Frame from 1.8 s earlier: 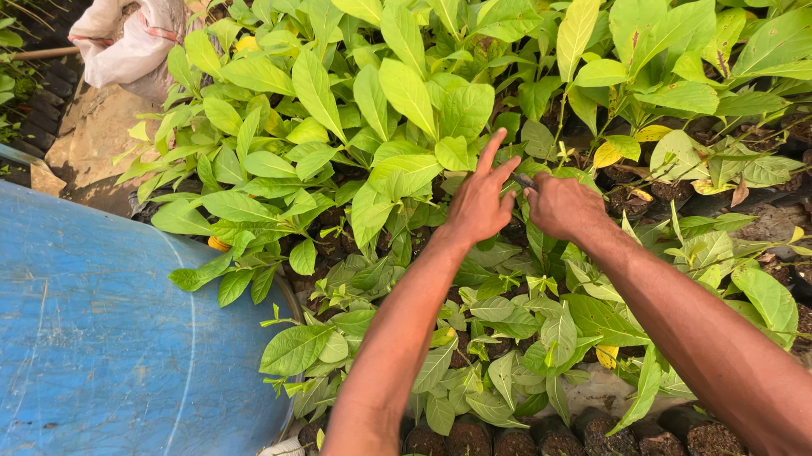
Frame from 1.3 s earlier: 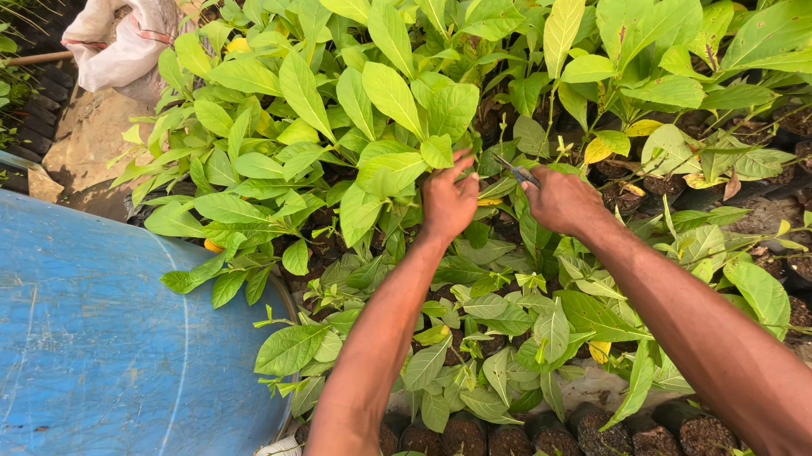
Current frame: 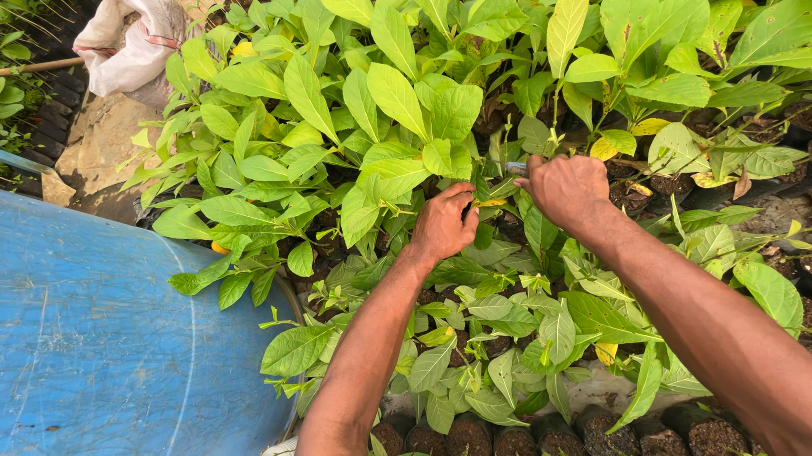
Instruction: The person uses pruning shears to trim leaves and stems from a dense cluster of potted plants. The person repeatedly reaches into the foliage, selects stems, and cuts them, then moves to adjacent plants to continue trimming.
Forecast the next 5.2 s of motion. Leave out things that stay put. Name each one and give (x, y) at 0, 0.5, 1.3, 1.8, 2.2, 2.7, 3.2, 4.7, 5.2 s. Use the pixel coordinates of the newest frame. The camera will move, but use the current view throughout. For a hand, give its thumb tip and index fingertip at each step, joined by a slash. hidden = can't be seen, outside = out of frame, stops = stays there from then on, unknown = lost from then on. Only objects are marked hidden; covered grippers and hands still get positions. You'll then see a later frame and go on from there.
blue-handled pruning shears: (515, 167) (510, 168) (505, 156) (493, 181) (481, 169) (471, 178) (468, 184) (467, 187) (456, 179)
left hand: (473, 211)/(470, 198) (474, 213)/(471, 200) (462, 188)/(454, 156) (425, 172)/(409, 168) (424, 193)/(418, 181) (409, 218)/(418, 201) (411, 220)/(416, 200) (420, 171)/(428, 154) (428, 157)/(435, 136)
right hand: (515, 182)/(546, 173) (507, 181)/(536, 173) (506, 162)/(518, 175) (490, 188)/(498, 173) (477, 182)/(491, 172) (471, 188)/(483, 175) (467, 195)/(482, 188) (477, 206)/(492, 199) (462, 199)/(477, 195)

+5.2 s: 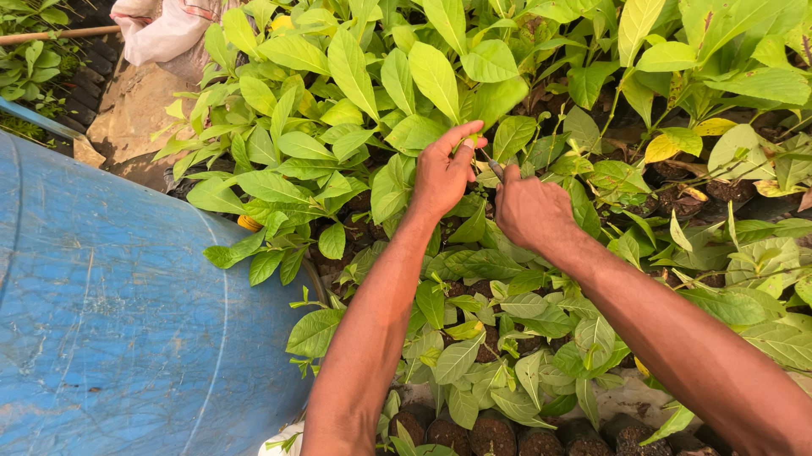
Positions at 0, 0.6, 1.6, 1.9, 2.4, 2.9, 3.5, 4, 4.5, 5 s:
blue-handled pruning shears: (496, 168) (493, 172) (503, 163) (509, 165) (541, 153) (545, 167) (520, 164) (519, 163) (521, 176) (521, 177)
left hand: (470, 143)/(479, 122) (439, 130)/(421, 100) (450, 151)/(438, 153) (446, 154)/(439, 162) (477, 131)/(470, 153) (485, 193)/(469, 200) (482, 207)/(468, 211) (480, 205)/(461, 213) stops
right hand: (501, 189)/(516, 186) (509, 197)/(511, 183) (511, 177)/(525, 171) (513, 177)/(530, 175) (544, 164)/(540, 169) (550, 183)/(568, 165) (520, 184)/(550, 160) (517, 181)/(549, 159) (512, 194)/(544, 182) (510, 195)/(541, 184)

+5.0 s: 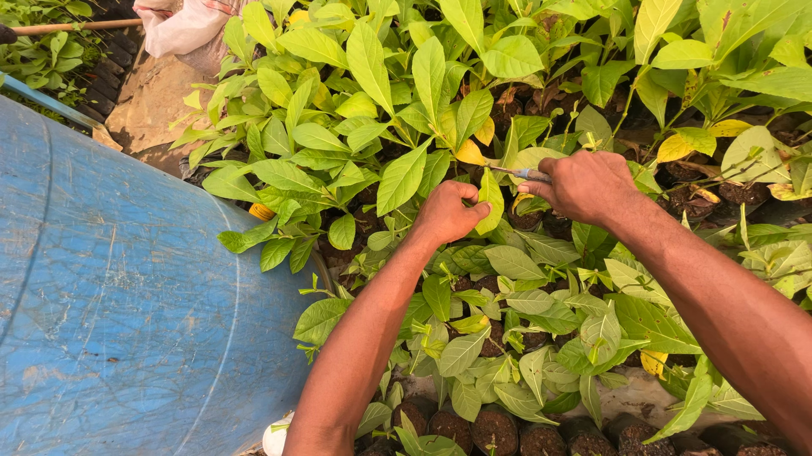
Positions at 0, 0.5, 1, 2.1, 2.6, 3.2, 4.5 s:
blue-handled pruning shears: (530, 175) (551, 179) (565, 227) (527, 221) (509, 250) (472, 177) (481, 171)
left hand: (489, 207)/(472, 212) (533, 317)/(555, 300) (438, 248)/(455, 238) (497, 189)/(483, 144) (457, 254)/(470, 245) (425, 187)/(407, 136) (425, 181)/(396, 159)
right hand: (520, 192)/(549, 183) (553, 195)/(577, 194) (569, 251)/(558, 238) (520, 233)/(530, 232) (514, 257)/(532, 269) (469, 192)/(488, 196) (479, 186)/(498, 184)

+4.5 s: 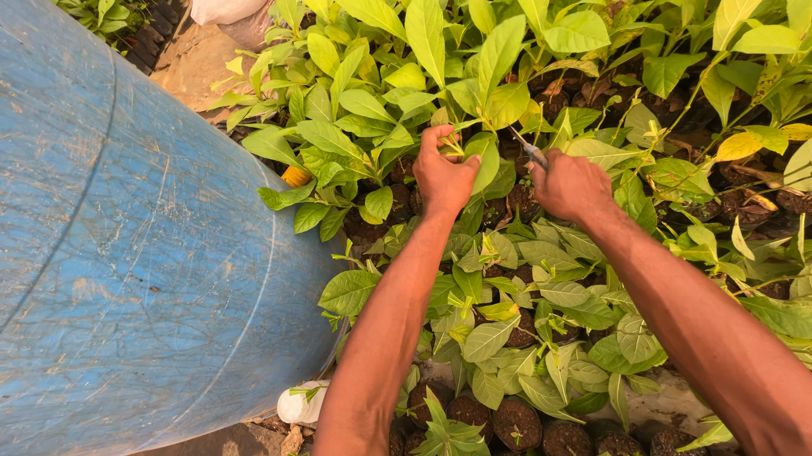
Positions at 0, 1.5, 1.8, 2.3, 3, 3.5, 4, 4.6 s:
blue-handled pruning shears: (534, 153) (545, 142) (534, 133) (531, 140) (513, 151) (524, 157) (547, 200) (479, 200)
left hand: (480, 155)/(452, 130) (486, 179)/(477, 144) (489, 186)/(483, 151) (489, 189)/(483, 154) (488, 192)/(480, 156) (496, 194)/(492, 150) (485, 210)/(474, 217) (451, 191)/(446, 172)
right hand: (532, 167)/(549, 168) (545, 162)/(568, 156) (533, 148)/(560, 140) (530, 155)/(558, 151) (511, 162)/(531, 165) (524, 173)/(545, 177) (557, 215)/(576, 213) (482, 212)/(494, 213)

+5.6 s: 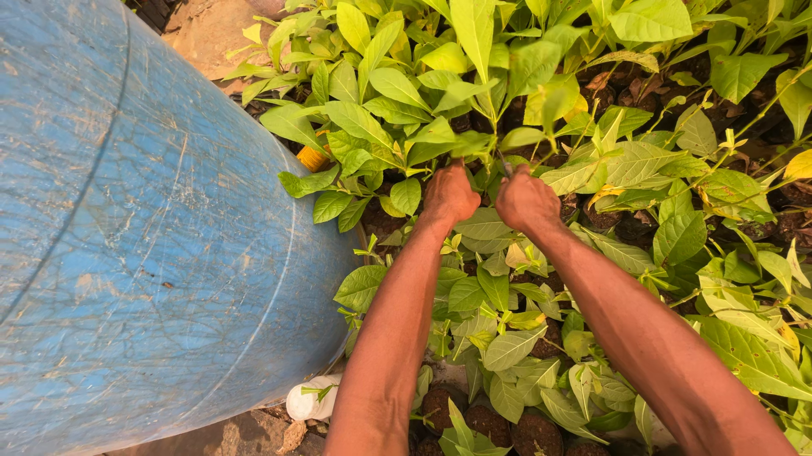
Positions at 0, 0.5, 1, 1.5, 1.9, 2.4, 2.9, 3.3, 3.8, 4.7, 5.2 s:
blue-handled pruning shears: (509, 170) (510, 167) (523, 149) (524, 152) (520, 151) (523, 146) (518, 146) (518, 154) (523, 152) (521, 155) (514, 162)
left hand: (472, 196)/(458, 160) (471, 198)/(460, 155) (478, 170)/(482, 141) (459, 178)/(462, 155) (468, 180)/(470, 156) (484, 162)/(483, 97) (483, 169)/(470, 110) (479, 172)/(469, 113) (484, 150)/(466, 100) (480, 196)/(483, 162) (479, 218)/(484, 187)
right hand: (504, 181)/(521, 178) (507, 179)/(521, 184) (522, 164)/(537, 158) (517, 164)/(537, 160) (517, 163)/(533, 163) (522, 161)/(539, 157) (514, 163)/(535, 160) (520, 168)/(538, 167) (521, 162)/(531, 167) (532, 157)/(517, 171) (526, 160)/(513, 177)

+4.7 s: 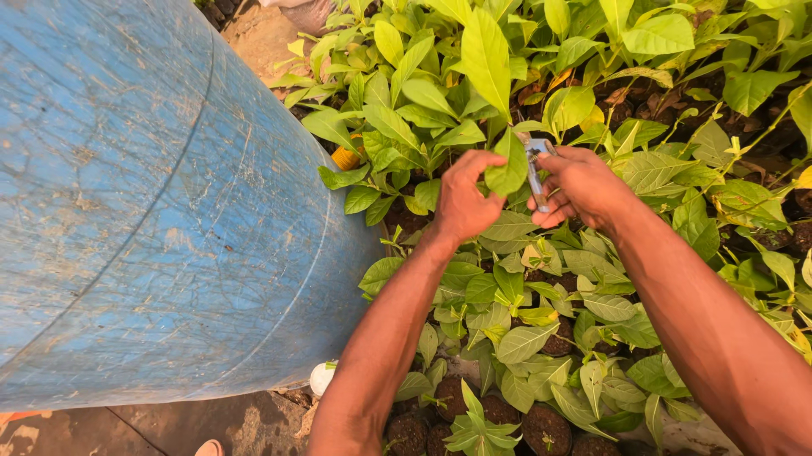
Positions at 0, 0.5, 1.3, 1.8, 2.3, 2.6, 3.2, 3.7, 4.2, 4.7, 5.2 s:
blue-handled pruning shears: (537, 156) (530, 162) (531, 175) (563, 197) (587, 252) (612, 266) (578, 246) (509, 195) (506, 170) (506, 168) (496, 155)
left hand: (498, 189)/(502, 159) (497, 208)/(502, 181) (487, 194)/(489, 175) (459, 211)/(455, 239) (479, 214)/(458, 168) (538, 205)/(555, 181) (453, 207)/(453, 192) (449, 182)/(439, 145) (440, 168)/(419, 144) (469, 147)/(425, 125) (454, 155)/(440, 138)
right hand: (546, 157)/(533, 170) (541, 159)/(529, 176) (530, 177)/(535, 175) (562, 212)/(569, 208) (609, 265)/(613, 250) (637, 286)/(636, 259) (592, 269)/(603, 251) (506, 199)/(507, 197) (501, 180)/(527, 153) (503, 179)/(520, 151) (493, 165)/(509, 164)

